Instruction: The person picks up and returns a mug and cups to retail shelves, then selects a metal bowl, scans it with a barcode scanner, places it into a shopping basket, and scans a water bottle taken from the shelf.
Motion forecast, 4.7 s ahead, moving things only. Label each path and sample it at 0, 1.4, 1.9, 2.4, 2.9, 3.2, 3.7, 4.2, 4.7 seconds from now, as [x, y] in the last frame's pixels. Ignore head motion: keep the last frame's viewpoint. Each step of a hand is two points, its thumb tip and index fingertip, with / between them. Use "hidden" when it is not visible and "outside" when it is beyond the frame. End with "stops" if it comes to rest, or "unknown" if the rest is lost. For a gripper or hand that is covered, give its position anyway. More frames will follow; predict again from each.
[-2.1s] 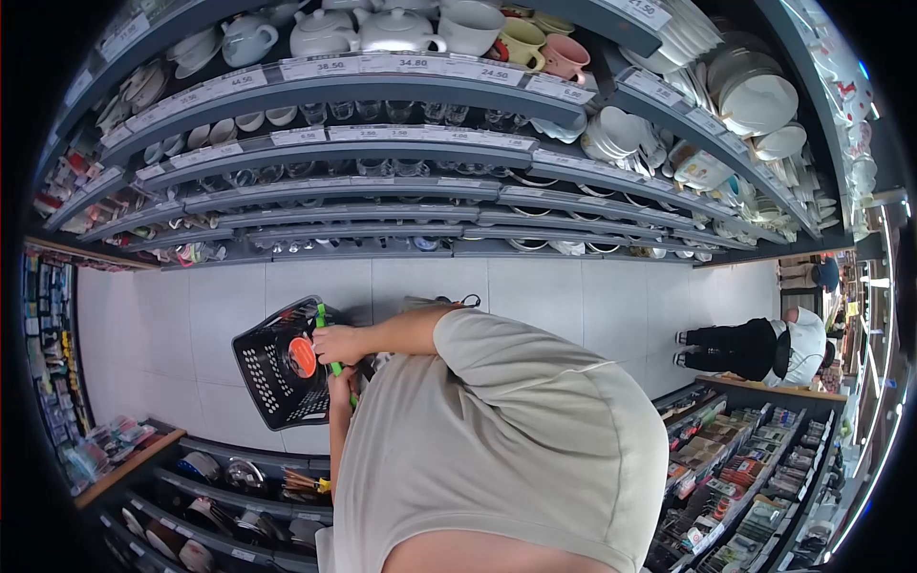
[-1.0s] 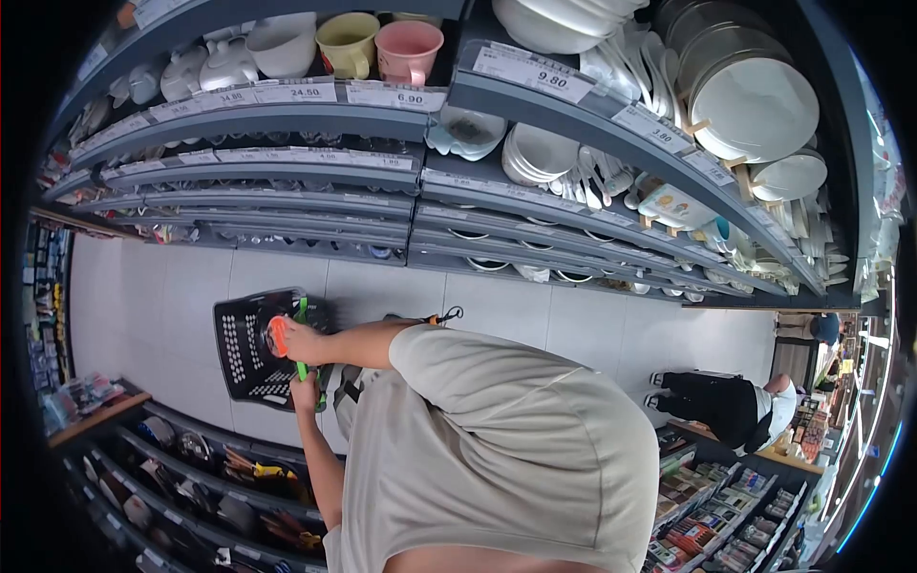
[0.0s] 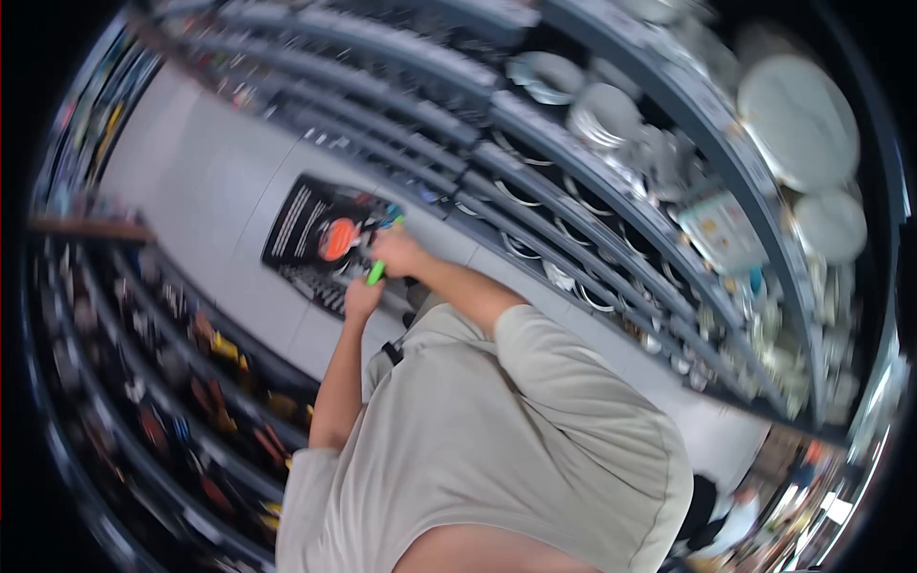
black shopping basket with green handle: [327, 244] [410, 299] [462, 339] [517, 352] [570, 353] [591, 355] [607, 361] [591, 354] [588, 356]
left hand: [381, 282]/[373, 283] [469, 339]/[460, 336] [512, 359]/[501, 354] [556, 374]/[544, 372] [571, 377]/[559, 374] [588, 376]/[577, 374] [597, 376]/[587, 377] stops
right hand: [388, 267]/[384, 262] [478, 316]/[472, 312] [517, 334]/[510, 331] [560, 353]/[555, 349] [602, 372]/[591, 363] [617, 370]/[606, 364] [630, 373]/[621, 367] [708, 366]/[715, 354] [754, 309]/[769, 279]

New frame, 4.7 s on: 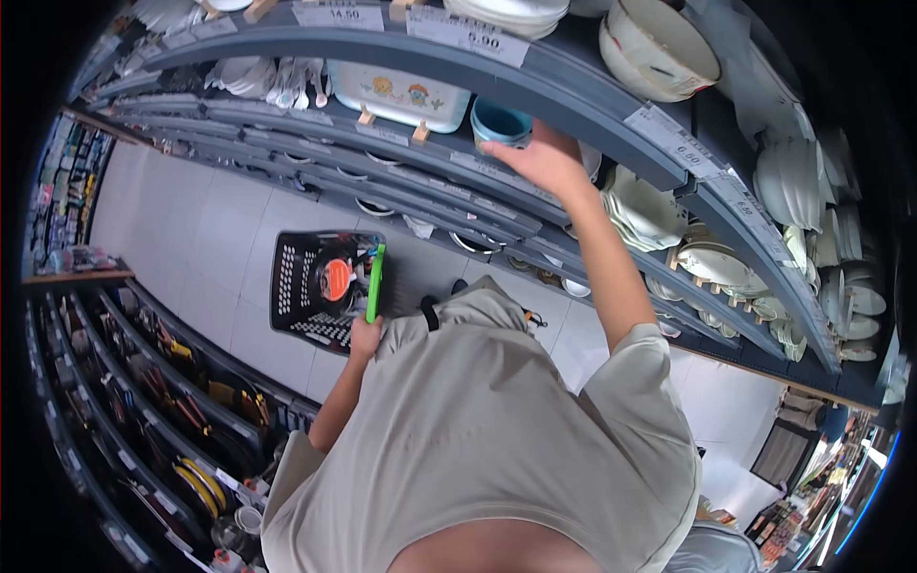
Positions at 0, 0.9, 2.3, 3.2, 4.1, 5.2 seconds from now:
white cartoon cup with blue interior: [502, 123] [498, 118] [497, 232] [530, 232] [553, 246] [534, 245]
white cartoon cup with blue interior: [490, 142] [486, 136] [491, 279] [460, 326] [440, 241] [408, 261]
left hand: [380, 317]/[375, 319] [438, 286]/[431, 269] [463, 264]/[494, 246] [427, 332]/[493, 312] [415, 256]/[456, 220] [368, 255]/[464, 221]
right hand: [488, 149]/[523, 94] [489, 149]/[507, 94] [530, 253]/[495, 200] [599, 215]/[522, 180] [606, 250]/[523, 211] [562, 269]/[518, 220]

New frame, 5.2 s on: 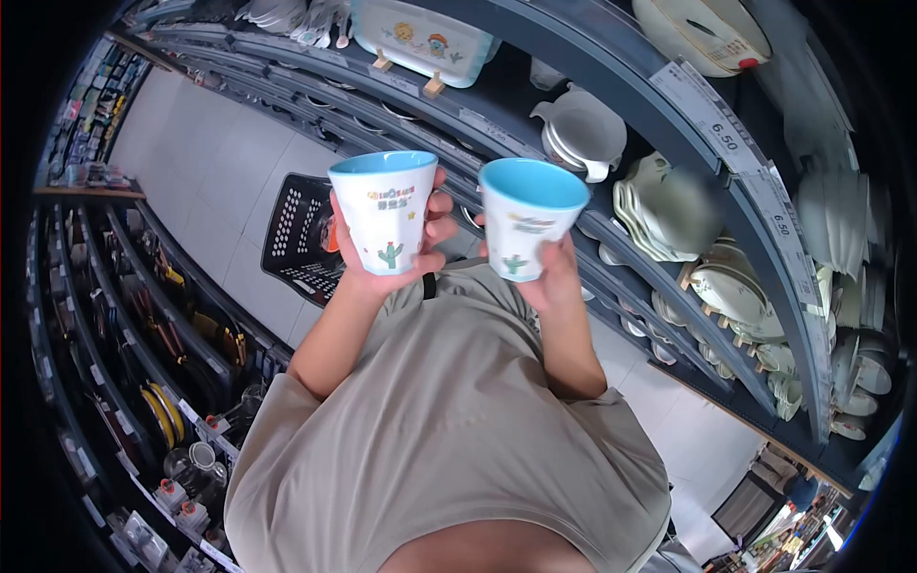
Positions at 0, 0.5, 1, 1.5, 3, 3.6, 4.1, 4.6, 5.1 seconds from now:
white cartoon cup with blue interior: [527, 218] [529, 207] [531, 209] [519, 216] [525, 230] [525, 224] [555, 239] [548, 238] [537, 232]
white cartoon cup with blue interior: [384, 211] [403, 199] [411, 211] [413, 212] [400, 234] [414, 218] [431, 219] [440, 224] [426, 235]
left hand: [328, 189]/[444, 170] [359, 168]/[452, 164] [354, 214]/[455, 190] [358, 194]/[464, 188] [355, 230]/[442, 198] [353, 186]/[437, 181] [393, 189]/[436, 170] [410, 207]/[412, 165] [410, 243]/[441, 191]
right hand: [548, 245]/[512, 183] [558, 212]/[520, 175] [517, 254]/[565, 161] [506, 256]/[543, 175] [574, 224]/[506, 197] [570, 229]/[493, 202] [593, 236]/[487, 198] [603, 233]/[507, 183] [585, 241]/[497, 202]

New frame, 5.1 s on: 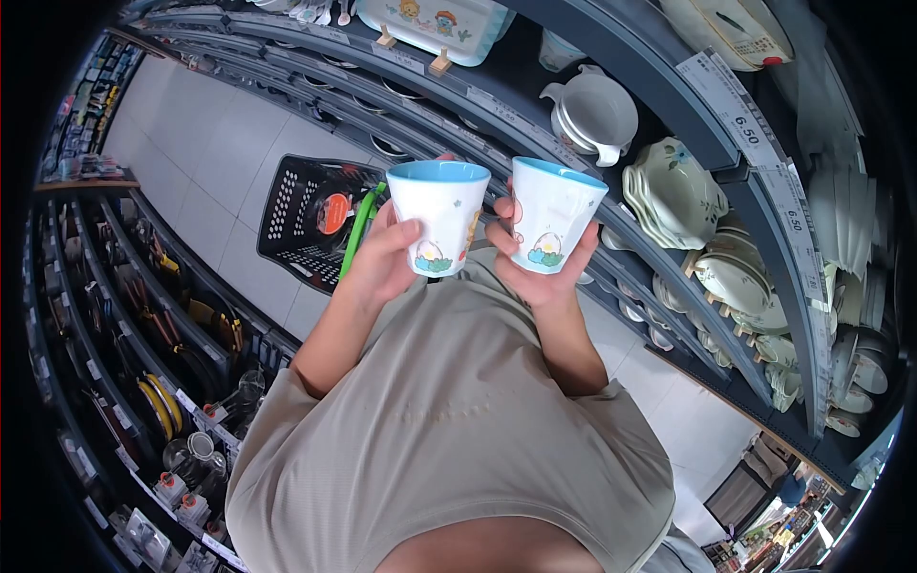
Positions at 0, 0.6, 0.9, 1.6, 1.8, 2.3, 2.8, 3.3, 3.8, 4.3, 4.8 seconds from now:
black shopping basket with green handle: [315, 221] [315, 221] [315, 221] [315, 221] [315, 221] [315, 221] [315, 221] [295, 206] [304, 212] stops
white cartoon cup with blue interior: [553, 215] [551, 215] [519, 202] [510, 200] [506, 197] [484, 168] [484, 161] [543, 80] [531, 62] stops
white cartoon cup with blue interior: [437, 216] [456, 234] [455, 234] [463, 226] [459, 224] [447, 189] [463, 172] [516, 83] stops
left hand: [422, 224]/[452, 170] [469, 283]/[462, 176] [476, 283]/[475, 169] [482, 264]/[488, 161] [475, 258]/[483, 155] [454, 219]/[471, 112] [454, 194]/[474, 93] [367, 190]/[347, 146] [361, 213]/[355, 211] [363, 214]/[363, 212] [357, 218]/[355, 221]
right hand: [602, 226]/[511, 183] [535, 277]/[589, 157] [489, 258]/[559, 159] [490, 241]/[543, 158] [488, 243]/[531, 152] [463, 217]/[513, 119] [442, 194]/[498, 91] [500, 93]/[557, 53] [490, 70]/[554, 34] [490, 78]/[562, 33] [368, 204]/[351, 193]

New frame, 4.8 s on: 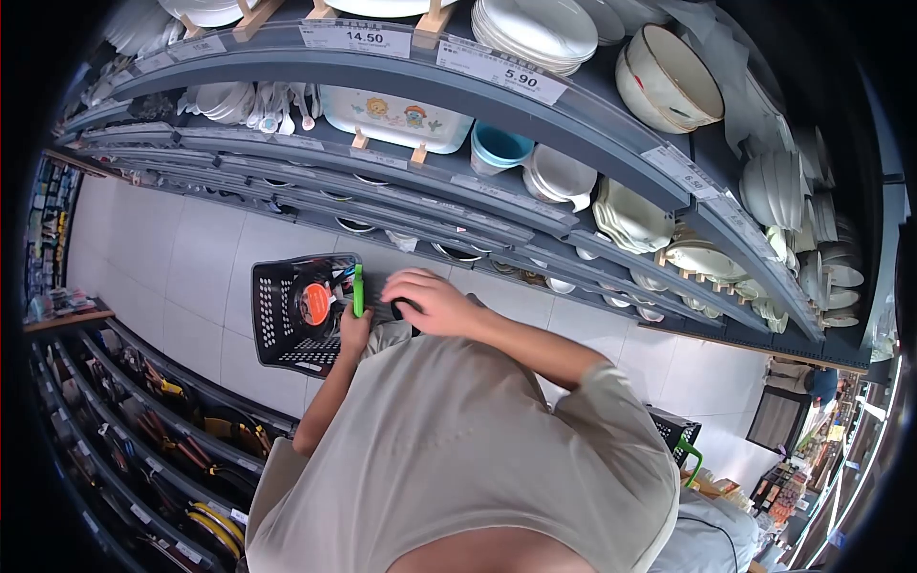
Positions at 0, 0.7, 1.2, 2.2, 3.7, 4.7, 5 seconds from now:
black shopping basket with green handle: [305, 311] [306, 317] [307, 317] [277, 316] [229, 309] [202, 304] [199, 305]
left hand: [368, 307]/[366, 310] [364, 345]/[357, 342] [366, 350]/[357, 347] [307, 345]/[301, 349] [226, 329]/[222, 333] [192, 321]/[189, 323] [189, 318]/[190, 317]
right hand: [406, 304]/[390, 300] [362, 338]/[362, 334] [367, 348]/[365, 341] [308, 332]/[309, 326] [231, 317]/[232, 313] [192, 313]/[195, 309] [191, 309]/[193, 306]

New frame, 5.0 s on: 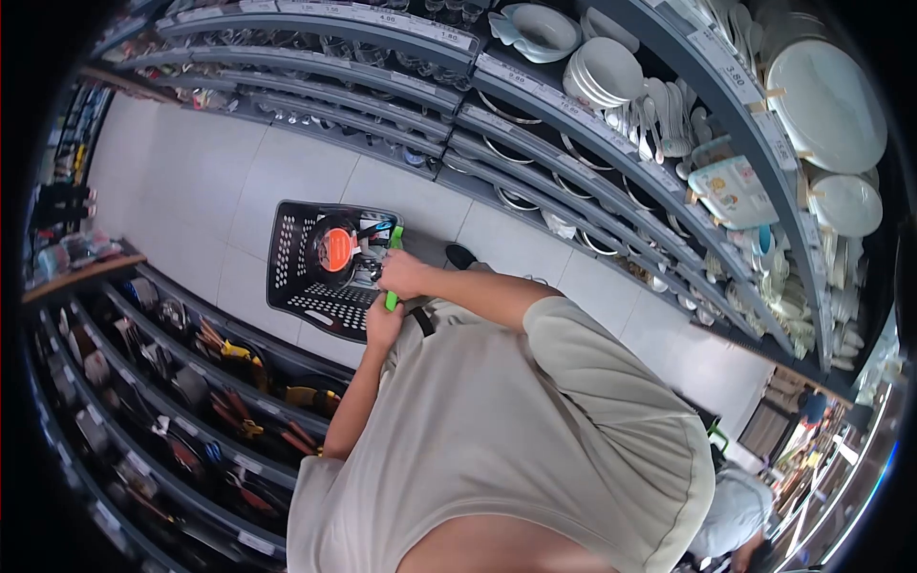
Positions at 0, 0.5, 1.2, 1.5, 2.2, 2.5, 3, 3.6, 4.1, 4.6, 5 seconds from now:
black shopping basket with green handle: [330, 266] [323, 256] [316, 254] stops
shiny steel bowl: hidden hidden hidden hidden [524, 131] [534, 171] [557, 234] [584, 197] [591, 218] [602, 219] [598, 255]
left hand: [400, 303]/[394, 300] [389, 278]/[376, 264] [492, 117]/[494, 119] [486, 121]/[488, 121] [492, 108]/[503, 113] [488, 135]/[509, 138] [497, 240]/[519, 223] [528, 224]/[531, 196] [514, 209]/[542, 193] [531, 195]/[533, 180] [566, 249]/[573, 220]
right hand: [396, 289]/[396, 285] [440, 211]/[435, 191] [525, 120]/[519, 127] [526, 123]/[520, 128] [555, 148]/[548, 162] [565, 206]/[563, 220] [613, 237]/[586, 226] [631, 246]/[607, 211] [653, 223]/[633, 201] [681, 241]/[655, 196] [653, 249]/[646, 191]

